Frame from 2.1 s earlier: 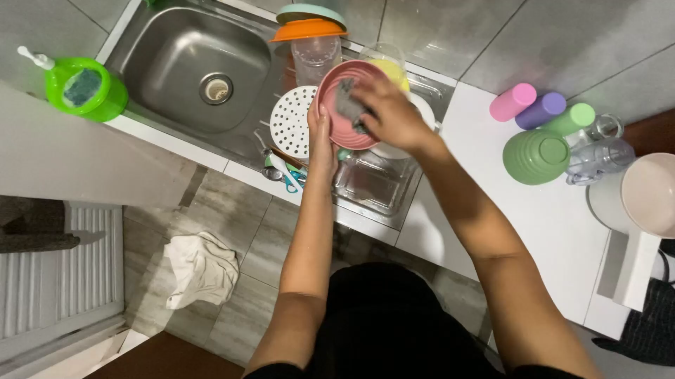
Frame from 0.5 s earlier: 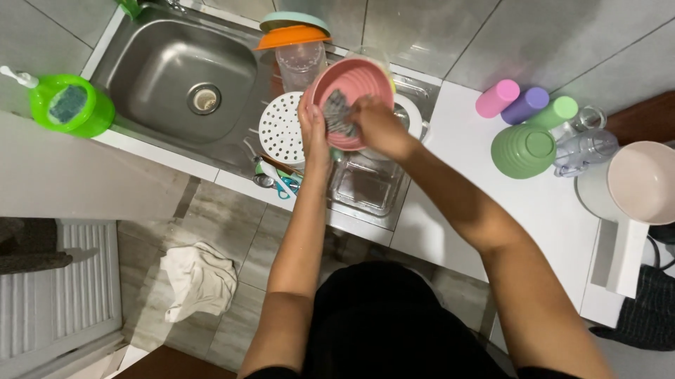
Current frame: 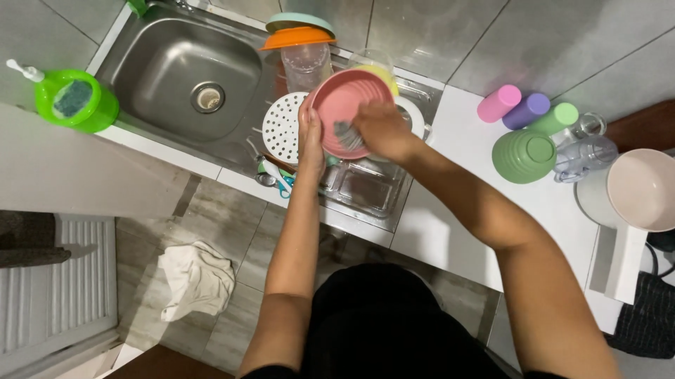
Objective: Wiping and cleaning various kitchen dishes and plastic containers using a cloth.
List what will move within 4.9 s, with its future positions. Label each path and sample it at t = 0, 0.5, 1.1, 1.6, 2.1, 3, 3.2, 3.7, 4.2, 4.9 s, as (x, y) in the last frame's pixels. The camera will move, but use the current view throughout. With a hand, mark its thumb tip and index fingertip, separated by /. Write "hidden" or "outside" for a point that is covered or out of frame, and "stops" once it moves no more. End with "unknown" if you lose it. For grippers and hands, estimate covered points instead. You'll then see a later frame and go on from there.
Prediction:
pink ribbed plastic bowl: (352, 114) (355, 105) (357, 100) (358, 108) (381, 115) (378, 124) (381, 158) (371, 122) (345, 126) (345, 143)
grey checked dishcloth: (347, 134) (331, 86) (336, 132) (336, 138) (347, 130) (362, 151) (382, 137) (353, 135) (382, 114) (360, 125)
left hand: (311, 108)/(314, 92) (315, 101)/(316, 88) (312, 101)/(313, 85) (320, 104)/(317, 97) (336, 113)/(356, 116) (344, 120)/(330, 110) (368, 152)/(359, 136) (347, 149)/(351, 148) (319, 144)/(319, 127) (326, 156)/(322, 145)
right hand: (367, 138)/(349, 133) (337, 111)/(329, 87) (349, 165)/(341, 137) (348, 170)/(339, 145) (347, 159)/(339, 131) (371, 155)/(363, 143) (387, 148)/(377, 139) (352, 166)/(346, 121) (389, 109)/(371, 103) (375, 150)/(371, 121)

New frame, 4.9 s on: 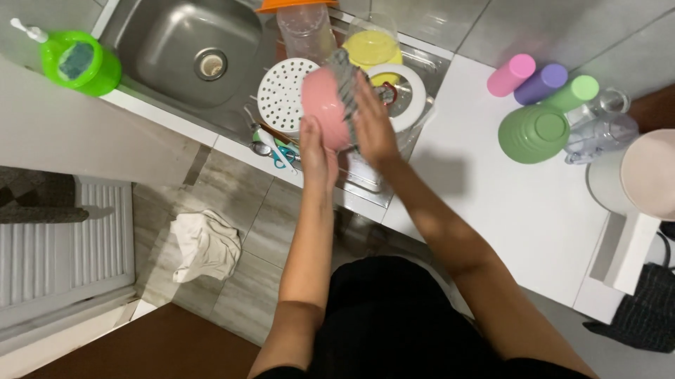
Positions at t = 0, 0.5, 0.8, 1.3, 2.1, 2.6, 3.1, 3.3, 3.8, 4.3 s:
pink ribbed plastic bowl: (334, 107) (362, 80) (431, 121) (500, 149) (536, 134) (536, 126) stops
grey checked dishcloth: (345, 86) (407, 164) (452, 186) (485, 199) (520, 174) (456, 147) (342, 122) (336, 139) (374, 77) (370, 75)
white-rimmed glass lid with red knob: (391, 97) (391, 97) (391, 97) (391, 97) (391, 97) (391, 97) (391, 97) (391, 97) (381, 89) (377, 84)
left hand: (311, 119)/(309, 108) (319, 100)/(334, 81) (393, 119)/(407, 106) (460, 144)/(456, 146) (508, 160)/(513, 165) (434, 130)/(439, 120) (331, 125)/(328, 110) (306, 122)/(318, 110) (306, 124)/(325, 117) (306, 117)/(317, 105)
right hand: (360, 114)/(356, 82) (422, 159)/(414, 154) (474, 146)/(474, 131) (524, 170)/(502, 170) (561, 134)/(550, 159) (468, 149)/(471, 133) (347, 139)/(349, 127) (344, 140)/(351, 129) (371, 80)/(389, 69) (372, 76)/(383, 68)

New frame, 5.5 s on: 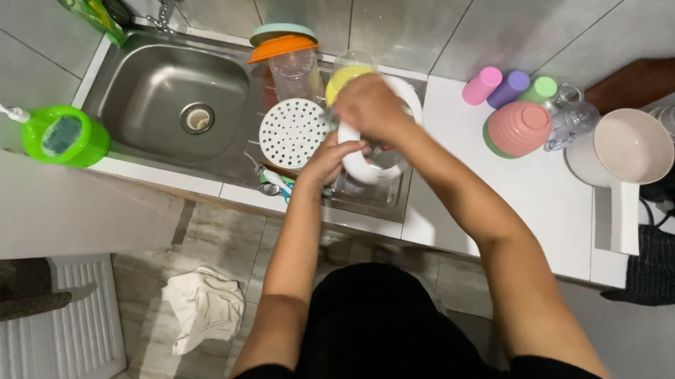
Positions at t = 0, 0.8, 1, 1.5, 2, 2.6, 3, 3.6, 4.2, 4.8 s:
grey checked dishcloth: (331, 115) (360, 151) (387, 133) (316, 146) (367, 88) (349, 110) (376, 113) (370, 157) (327, 156) (317, 139)
white-rimmed glass lid with red knob: (378, 132) (323, 97) (321, 108) (364, 134) (350, 116) (316, 99) (343, 104) (350, 127) (325, 114) (334, 114)
left hand: (362, 144)/(364, 132) (303, 126)/(299, 103) (302, 134)/(297, 114) (336, 154)/(340, 142) (337, 150)/(330, 117) (292, 129)/(295, 109) (309, 134)/(313, 109) (313, 142)/(325, 116) (280, 131)/(296, 109) (291, 128)/(308, 112)
right hand: (339, 107)/(342, 110) (383, 135)/(372, 124) (414, 98)/(407, 86) (330, 147)/(314, 138) (375, 85)/(374, 66) (360, 133)/(357, 121) (392, 104)/(383, 102) (368, 177)/(357, 158) (348, 160)/(332, 153) (323, 161)/(309, 145)

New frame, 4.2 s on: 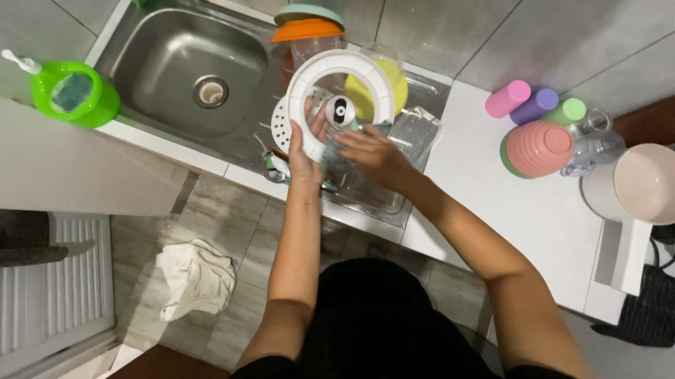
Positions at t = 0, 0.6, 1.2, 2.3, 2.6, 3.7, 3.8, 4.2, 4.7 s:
grey checked dishcloth: (335, 151) (328, 133) (349, 93) (319, 141) (410, 173) (411, 171) (434, 179) (388, 235) (398, 272)
white-rimmed glass lid with red knob: (341, 106) (350, 107) (361, 115) (343, 105) (346, 101) (413, 213) (419, 209) (417, 201) (415, 211)
left hand: (292, 119)/(312, 98) (304, 116)/(324, 102) (313, 118)/(331, 105) (294, 104)/(325, 90) (292, 102)/(318, 86) (380, 206)/(394, 189) (382, 215)/(398, 187) (374, 199)/(390, 179) (372, 203)/(380, 186)
right hand: (356, 158)/(341, 149) (331, 156)/(319, 137) (366, 117)/(344, 94) (330, 166)/(320, 147) (413, 179)/(412, 162) (396, 195)/(396, 165) (425, 188)/(442, 159) (403, 255)/(396, 231) (405, 284)/(400, 254)

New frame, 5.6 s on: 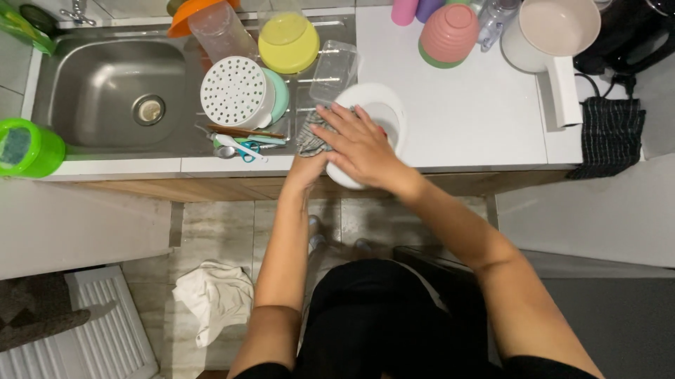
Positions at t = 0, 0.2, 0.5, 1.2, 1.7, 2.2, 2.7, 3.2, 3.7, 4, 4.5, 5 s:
grey checked dishcloth: (312, 135) (350, 90) (378, 101) (358, 116) (339, 149) (364, 158) (339, 142) (386, 122) (377, 104) (349, 141) (413, 127) (338, 151)
white-rimmed glass lid with red knob: (364, 135) (353, 114) (361, 121) (372, 130) (360, 106) (340, 107) (379, 138) (346, 95) (364, 111) (359, 107) (347, 93) (331, 81)
left hand: (337, 148)/(329, 126) (328, 135)/(331, 123) (330, 141)/(336, 130) (338, 140)/(343, 127) (324, 129)/(331, 116) (302, 132)/(311, 121) (352, 152)/(351, 133) (306, 130)/(311, 115) (309, 140)/(323, 130) (301, 132)/(319, 118) (297, 110)/(310, 101) (301, 73)/(302, 67)
right hand: (329, 160)/(315, 127) (354, 117)/(343, 87) (388, 119)/(390, 95) (380, 123)/(355, 109) (353, 169)/(344, 143) (378, 153)/(364, 142) (348, 145)/(325, 138) (391, 136)/(409, 109) (426, 82)/(388, 74) (365, 137)/(349, 135) (431, 127)/(414, 114) (339, 154)/(334, 144)

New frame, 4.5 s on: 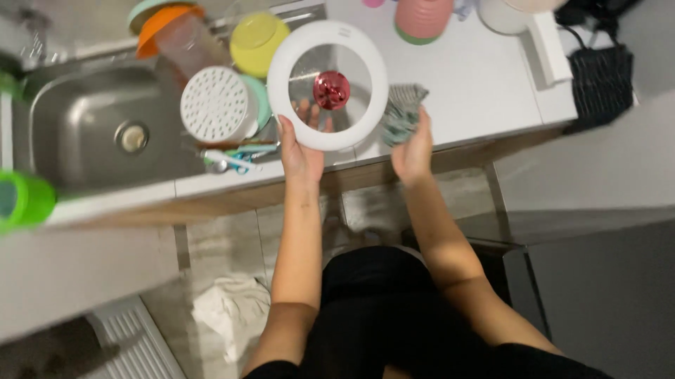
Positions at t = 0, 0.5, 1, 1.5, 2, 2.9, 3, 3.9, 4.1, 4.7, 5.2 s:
grey checked dishcloth: (403, 113) (329, 149) (358, 120) (461, 66) (535, 2) outside outside (250, 136) (224, 137) (153, 141) (102, 144)
white-rimmed glass lid with red knob: (327, 85) (308, 75) (361, 104) (447, 59) (506, 5) outside outside outside hidden hidden hidden
left hand: (279, 119)/(291, 106) (275, 77)/(275, 70) (330, 84)/(336, 80) (395, 46)/(400, 45) (500, 17)/(487, 14) (495, 2)/(484, 4) (476, 4)/(481, 11) (229, 130)/(231, 110) (199, 136)/(187, 123) (149, 149)/(149, 135) (122, 147)/(108, 146)
right hand: (422, 109)/(402, 99) (331, 152)/(324, 142) (354, 88)/(372, 73) (465, 30)/(476, 20) outside outside outside (234, 120)/(218, 115) (221, 135)/(211, 121) (154, 142)/(137, 138) (84, 144)/(83, 144)

